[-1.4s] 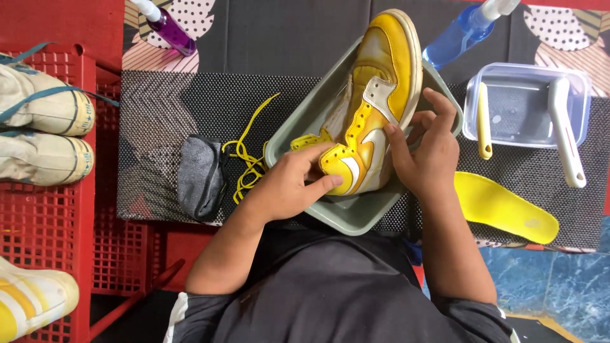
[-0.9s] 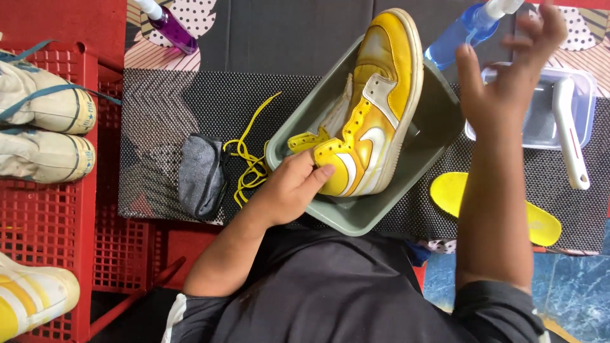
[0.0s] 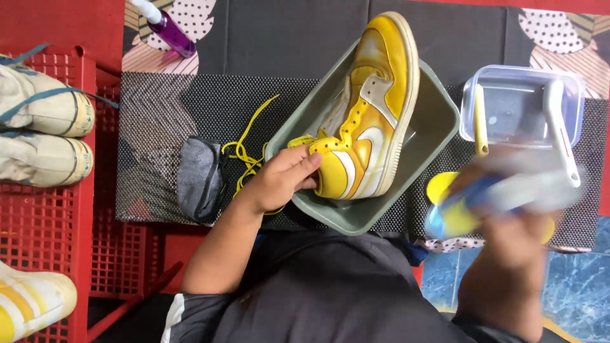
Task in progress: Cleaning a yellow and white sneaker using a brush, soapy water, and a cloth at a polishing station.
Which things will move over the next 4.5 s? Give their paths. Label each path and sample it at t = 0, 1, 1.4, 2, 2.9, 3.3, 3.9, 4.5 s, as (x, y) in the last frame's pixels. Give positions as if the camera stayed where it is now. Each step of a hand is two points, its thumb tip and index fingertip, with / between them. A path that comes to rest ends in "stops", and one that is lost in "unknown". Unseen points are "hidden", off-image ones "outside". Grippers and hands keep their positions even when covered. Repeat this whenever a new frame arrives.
yellow and white high-top sneaker: (372, 114) (368, 115) (369, 116) (371, 118) (369, 116) (371, 119) (373, 116) (384, 118)
blue spray bottle: (481, 198) (409, 246) (420, 244) (461, 41) (461, 32) stops
small yellow brush: (480, 120) (480, 120) (480, 120) (480, 120) (480, 120) (492, 123) (494, 126) (499, 132)
left hand: (318, 156)/(336, 156) (317, 156)/(337, 156) (317, 155)/(336, 158) (322, 157)/(336, 154) (301, 153)/(322, 145) (304, 154)/(325, 145) (305, 155)/(328, 142) (320, 159)/(342, 146)
right hand: (479, 198)/(473, 174) (393, 252)/(386, 218) (402, 250)/(399, 212) outside (477, 132)/(489, 123) (495, 153)/(496, 128) (489, 149)/(504, 126) (491, 151)/(504, 129)

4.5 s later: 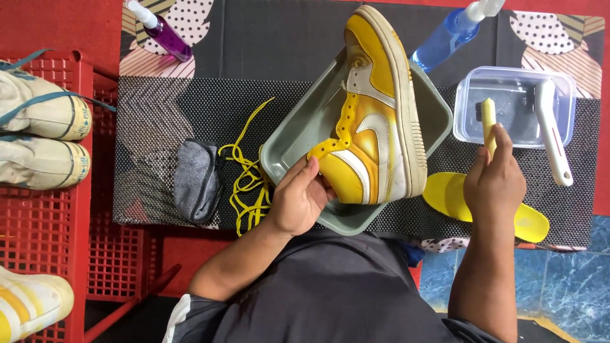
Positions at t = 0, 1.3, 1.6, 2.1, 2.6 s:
left hand: (315, 159)/(337, 146) (325, 171)/(342, 149) (334, 184)/(344, 151) (335, 184)/(344, 148) (323, 170)/(342, 159)
right hand: (485, 151)/(498, 129) (484, 158)/(495, 133) (483, 159)/(497, 133) (488, 160)/(504, 134) (483, 164)/(497, 138)

